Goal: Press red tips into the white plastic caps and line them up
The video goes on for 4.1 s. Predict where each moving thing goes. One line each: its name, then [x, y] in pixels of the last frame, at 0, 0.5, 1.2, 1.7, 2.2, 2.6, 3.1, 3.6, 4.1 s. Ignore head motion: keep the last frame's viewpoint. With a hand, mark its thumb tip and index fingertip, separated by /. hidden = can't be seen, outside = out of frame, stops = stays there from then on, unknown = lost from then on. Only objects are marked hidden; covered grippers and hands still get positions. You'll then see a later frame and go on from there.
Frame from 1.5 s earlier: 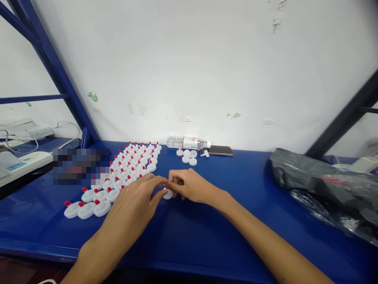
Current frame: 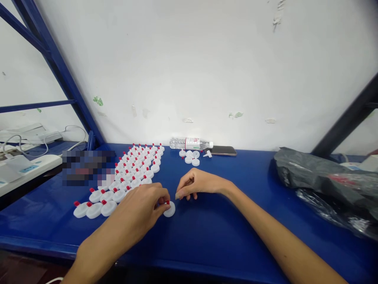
white plastic cap: [169, 209] [126, 209] hidden hidden hidden hidden hidden hidden hidden
white plastic cap: [196, 163] [196, 163] [196, 162] [193, 171] [193, 171] [193, 171] [193, 171] [189, 174] [185, 176]
small red tip: [168, 203] [123, 203] hidden hidden hidden hidden hidden hidden hidden
left hand: [167, 203]/[168, 208] [120, 204]/[123, 208] [141, 191]/[135, 186] [162, 198]/[158, 196] [163, 202]/[161, 197] [163, 202]/[161, 198] [163, 203]/[162, 198] [165, 203]/[163, 199] [167, 203]/[165, 200]
right hand: [177, 197]/[176, 199] [173, 191]/[175, 197] [194, 164]/[194, 159] [199, 159]/[195, 159] [195, 164]/[194, 162] [196, 158]/[196, 161] [193, 160]/[195, 163] [191, 164]/[193, 166] [186, 171]/[191, 175]

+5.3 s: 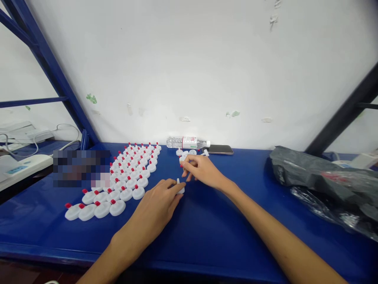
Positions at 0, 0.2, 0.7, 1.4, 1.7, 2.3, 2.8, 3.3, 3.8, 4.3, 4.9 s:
white plastic cap: [180, 188] [180, 186] [178, 188] [177, 190] [166, 200] [139, 208] [135, 204] [135, 204] hidden hidden hidden
white plastic cap: [206, 153] [206, 153] [206, 153] [206, 153] [206, 153] [206, 153] [205, 154] [204, 156] [197, 164] [188, 177] [175, 187]
small red tip: [182, 166] [180, 168] [179, 177] [172, 184] hidden hidden hidden hidden [132, 197] stops
left hand: [179, 194]/[186, 186] [179, 194]/[188, 188] [175, 194]/[186, 187] [168, 198]/[180, 190] [158, 190]/[164, 195] [136, 197]/[138, 205] [133, 194]/[132, 203] [134, 193]/[133, 203] [148, 188]/[146, 188] [174, 195]/[176, 195] [178, 190]/[180, 182]
right hand: [180, 163]/[184, 171] [179, 165]/[182, 171] [180, 178]/[181, 180] [171, 185]/[176, 186] [162, 195]/[166, 196] [165, 205]/[168, 201] [193, 161]/[191, 160] [205, 156]/[207, 153] [196, 161]/[195, 163] [180, 173]/[185, 176] [175, 178]/[173, 186]

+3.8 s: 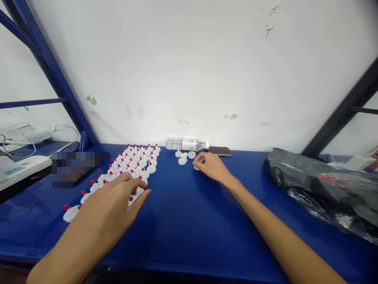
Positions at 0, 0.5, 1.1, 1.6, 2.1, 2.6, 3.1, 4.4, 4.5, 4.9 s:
white plastic cap: [197, 166] [188, 179] [175, 188] [173, 196] stops
left hand: [148, 190]/[146, 190] [173, 197]/[175, 197] [177, 192]/[179, 183] [175, 198]/[175, 195] [175, 197]/[170, 193] [175, 198]/[170, 202] [175, 198]/[172, 200] [175, 197]/[175, 197] stops
right hand: [195, 163]/[195, 165] [180, 174]/[184, 178] [175, 180]/[172, 187] [181, 179]/[186, 184] [169, 179]/[179, 194] [168, 179]/[176, 195] [169, 183]/[177, 191] [172, 188]/[163, 183] [172, 187]/[163, 183] [169, 184]/[171, 190]

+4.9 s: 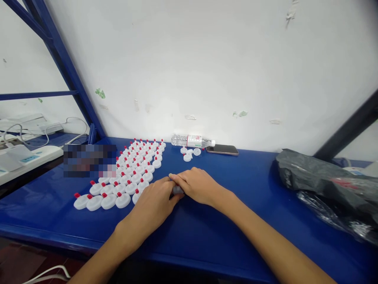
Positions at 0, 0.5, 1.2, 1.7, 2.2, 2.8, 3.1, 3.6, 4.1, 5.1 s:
white plastic cap: [177, 189] [177, 189] [181, 190] [180, 191] [181, 192] [181, 192] [180, 191] [180, 192] [181, 198] [110, 211]
small red tip: hidden hidden hidden hidden [180, 183] [178, 184] [178, 184] [179, 185] [181, 192] [115, 194]
left hand: [179, 193]/[180, 192] [180, 191]/[176, 195] [176, 182]/[175, 190] [177, 184]/[179, 190] [177, 187]/[179, 192] [176, 187]/[179, 192] [177, 187]/[179, 188] [178, 187]/[178, 192] [179, 194]/[178, 200] unknown
right hand: [174, 179]/[176, 185] [173, 176]/[180, 191] [175, 174]/[182, 192] [175, 174]/[186, 194] [182, 181]/[188, 199] [183, 185]/[187, 198] [179, 183]/[188, 199] [182, 180]/[189, 201] [183, 178]/[189, 198] [181, 180]/[185, 197]

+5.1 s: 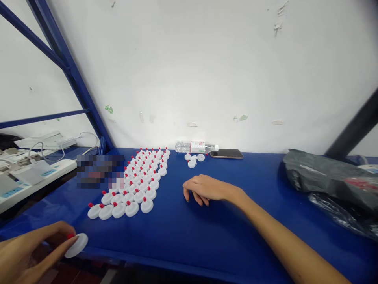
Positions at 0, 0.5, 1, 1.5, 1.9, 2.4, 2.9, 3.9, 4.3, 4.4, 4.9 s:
white plastic cap: [122, 219] [85, 226] [103, 209] stops
white plastic cap: [201, 158] [201, 158] [201, 158] [202, 163] [203, 168] [204, 176] stops
small red tip: [127, 202] [97, 204] stops
right hand: [187, 187]/[192, 203] [186, 187]/[192, 202] [185, 188]/[193, 202] [197, 166]/[194, 163] [203, 162]/[202, 156] [202, 173]/[198, 174] [211, 160]/[208, 154] [204, 161]/[198, 154] [204, 159]/[197, 156] [202, 159]/[196, 156] [202, 161]/[191, 159]

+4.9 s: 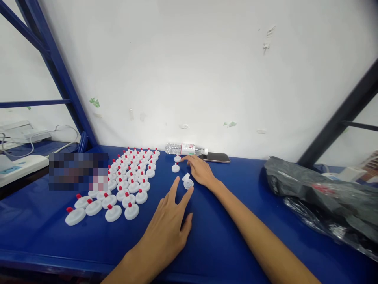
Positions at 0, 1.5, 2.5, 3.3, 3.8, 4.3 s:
white plastic cap: [188, 185] [188, 185] [193, 169] hidden hidden hidden
white plastic cap: [185, 177] [185, 177] [183, 169] [166, 180] [167, 183] [168, 185]
left hand: [187, 213]/[193, 189] [187, 211]/[191, 190] [187, 212]/[191, 193] [179, 202]/[182, 187] [179, 202]/[183, 188] [179, 202]/[182, 191]
right hand: [191, 163]/[180, 161] [191, 168]/[192, 168] [186, 164]/[186, 164] [175, 169]/[175, 169] [169, 177]/[170, 178] [168, 178]/[169, 178]

